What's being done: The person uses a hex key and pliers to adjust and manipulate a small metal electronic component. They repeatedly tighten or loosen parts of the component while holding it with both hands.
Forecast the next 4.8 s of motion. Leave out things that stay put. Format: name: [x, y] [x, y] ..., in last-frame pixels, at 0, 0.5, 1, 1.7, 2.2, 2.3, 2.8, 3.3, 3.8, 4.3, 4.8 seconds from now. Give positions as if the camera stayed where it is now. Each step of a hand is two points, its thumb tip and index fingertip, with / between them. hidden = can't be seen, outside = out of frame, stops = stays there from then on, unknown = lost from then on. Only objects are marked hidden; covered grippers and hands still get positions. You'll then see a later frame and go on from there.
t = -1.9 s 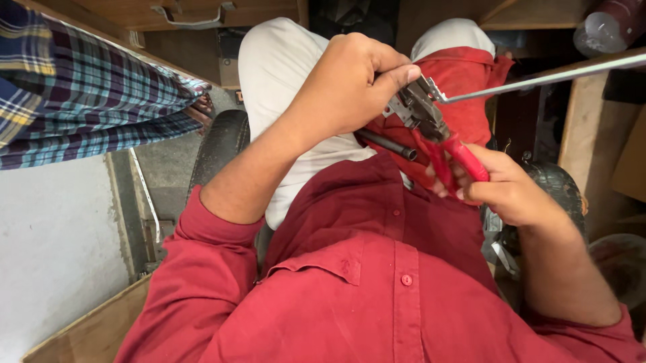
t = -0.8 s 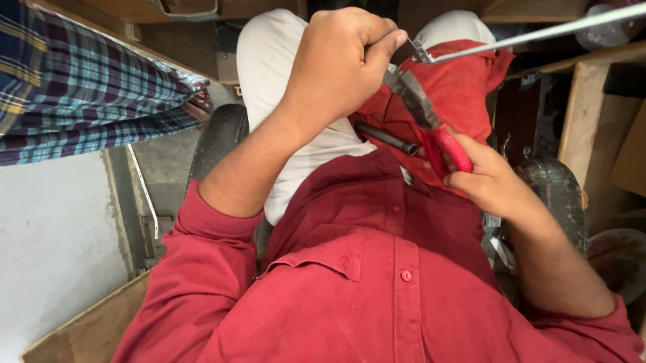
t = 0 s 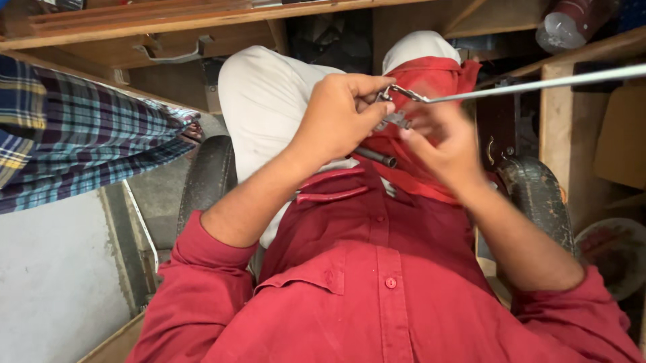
metal laptop hinge with long thin arm: [416, 97] [429, 105] [430, 106] [412, 100] [409, 100] [429, 96] [434, 86] [412, 37] [385, 29] [391, 65] [397, 75]
red-handled pliers: [321, 188] [321, 188] [321, 188] [321, 188] [321, 188] [321, 188] [321, 188] [321, 188] [318, 180] [419, 134] [428, 136]
left hand: [389, 106]/[394, 81] [406, 124]/[408, 113] [407, 125]/[405, 128] [405, 116]/[402, 123] [404, 119]/[401, 125] [409, 120]/[409, 119] [428, 97]/[427, 89] [393, 44]/[397, 49] [353, 36]/[372, 21] [357, 59]/[373, 52] [367, 66]/[384, 69]
right hand: [392, 140]/[396, 109] [437, 113]/[438, 103] [441, 107]/[441, 92] [426, 116]/[427, 106] [428, 111]/[430, 99] [441, 96]/[440, 85] [444, 88]/[445, 85] [424, 112]/[429, 100] [351, 191]/[330, 162] [441, 173]/[422, 152] [449, 178]/[435, 159]

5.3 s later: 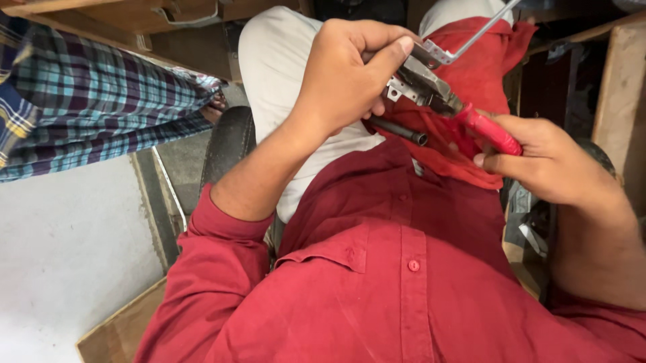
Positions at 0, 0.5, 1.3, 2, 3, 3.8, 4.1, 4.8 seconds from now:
metal laptop hinge with long thin arm: [436, 53] [434, 53] [436, 56] [431, 54] [425, 45] [463, 56] [462, 88] [473, 68]
red-handled pliers: [464, 118] [461, 115] [452, 119] [454, 114] [448, 116] [367, 150] stops
left hand: [407, 41]/[422, 44] [406, 39]/[417, 40] [409, 42]/[422, 41] [404, 41]/[412, 35] [399, 31]/[406, 26] [443, 68]/[457, 57] [444, 89]/[460, 78] [453, 82]/[435, 113]
right hand: [480, 163]/[465, 135] [475, 161]/[462, 131] [483, 166]/[456, 143] [474, 164]/[455, 141] [474, 161]/[456, 140] [402, 135]/[392, 115] [481, 92]/[485, 60] [480, 88]/[487, 79]

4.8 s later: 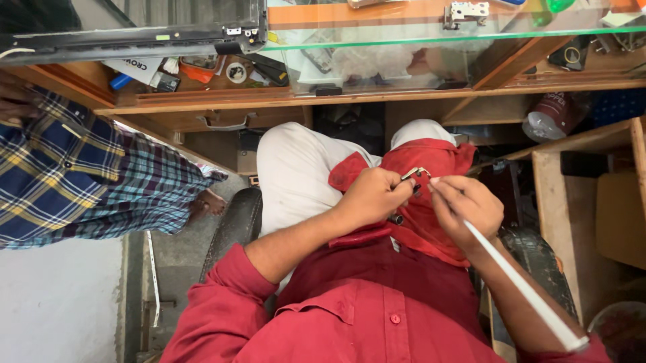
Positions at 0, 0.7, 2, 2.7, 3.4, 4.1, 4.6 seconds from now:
metal laptop hinge with long thin arm: [426, 174] [430, 174] [406, 174] [423, 164] [404, 143] [388, 157] [400, 164]
red-handled pliers: [357, 236] [357, 236] [357, 236] [357, 236] [338, 247] [415, 212] [417, 213]
left hand: [414, 184]/[405, 205] [411, 179]/[405, 182] [403, 178]/[398, 193] [405, 165]/[411, 159] [379, 145]/[393, 135] [365, 146]/[381, 146] [376, 155]/[393, 155]
right hand: [432, 188]/[435, 182] [435, 180]/[436, 166] [422, 192]/[415, 181] [438, 172]/[464, 142] [353, 257]/[334, 227] [425, 249]/[414, 208] [425, 250]/[412, 208]

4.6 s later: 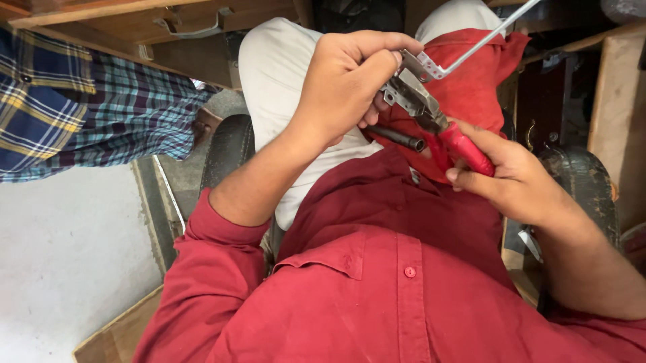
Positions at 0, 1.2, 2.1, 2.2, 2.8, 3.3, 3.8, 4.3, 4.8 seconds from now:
metal laptop hinge with long thin arm: [429, 67] [432, 74] [426, 39] [440, 47] [470, 78] [477, 84] [465, 80] stops
red-handled pliers: [446, 134] [443, 142] [382, 155] [352, 158] [384, 159] stops
left hand: [393, 54]/[418, 51] [399, 58]/[427, 58] [395, 41]/[414, 28] [416, 61]/[430, 38] [439, 100]/[464, 69] [451, 106]/[441, 116] [444, 96]/[436, 113] [437, 98]/[423, 100] [436, 95]/[437, 85]
right hand: [451, 178]/[439, 126] [467, 185]/[436, 157] [395, 173]/[377, 145] [364, 177]/[346, 155] [470, 110]/[474, 60] [487, 90]/[494, 80] [477, 89]/[480, 78] [478, 81]/[471, 69] [483, 81]/[477, 67]

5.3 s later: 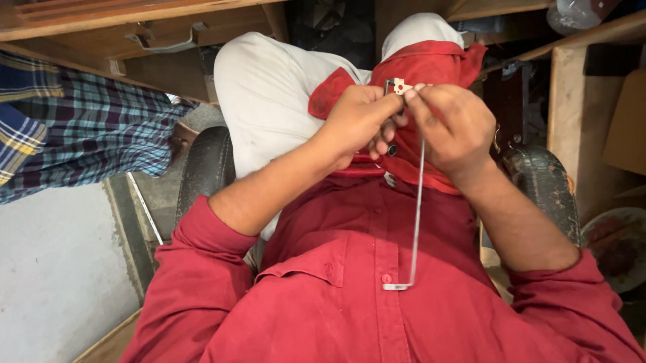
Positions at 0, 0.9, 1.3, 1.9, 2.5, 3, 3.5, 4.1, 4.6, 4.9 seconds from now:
metal laptop hinge with long thin arm: [404, 89] [422, 85] [405, 93] [404, 92] [405, 90] [405, 87] [405, 86] [413, 73] [420, 75] [410, 81]
right hand: [419, 104]/[415, 94] [429, 87]/[431, 77] [418, 105]/[420, 92] [415, 106]/[419, 95] [417, 107]/[418, 95] [420, 108]/[418, 95] [420, 99]/[420, 89] [428, 84]/[427, 71] [429, 83]/[428, 72] [422, 95]/[422, 80]

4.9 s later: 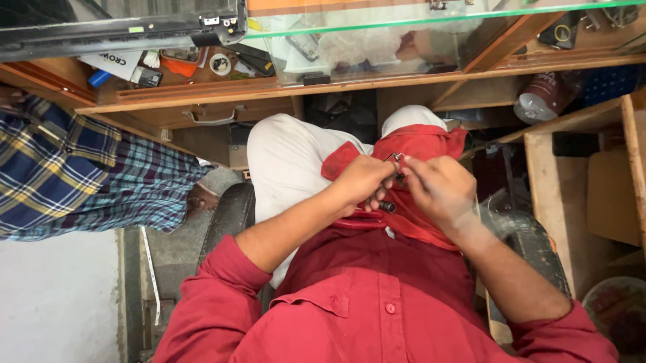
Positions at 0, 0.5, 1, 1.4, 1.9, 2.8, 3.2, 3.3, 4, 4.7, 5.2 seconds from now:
metal laptop hinge with long thin arm: [401, 159] [406, 151] [412, 153] [391, 153] [402, 148] [407, 148] [414, 155] [414, 153] [441, 154] [417, 147] [363, 164]
left hand: [396, 162]/[389, 184] [400, 153]/[396, 173] [405, 168]/[391, 176] [396, 162]/[391, 173] [394, 160]/[395, 161] [397, 152]/[396, 151] [397, 156]/[397, 160] [397, 154]/[398, 158] [425, 156]/[420, 168] [406, 158]/[405, 165] [368, 166]/[370, 175]
right hand: [410, 170]/[409, 159] [404, 160]/[407, 146] [421, 155]/[418, 147] [404, 161]/[403, 151] [409, 153]/[405, 142] [413, 152]/[409, 144] [407, 159]/[410, 144] [408, 158]/[412, 144] [442, 165]/[450, 147] [424, 149]/[420, 139] [371, 170]/[364, 158]

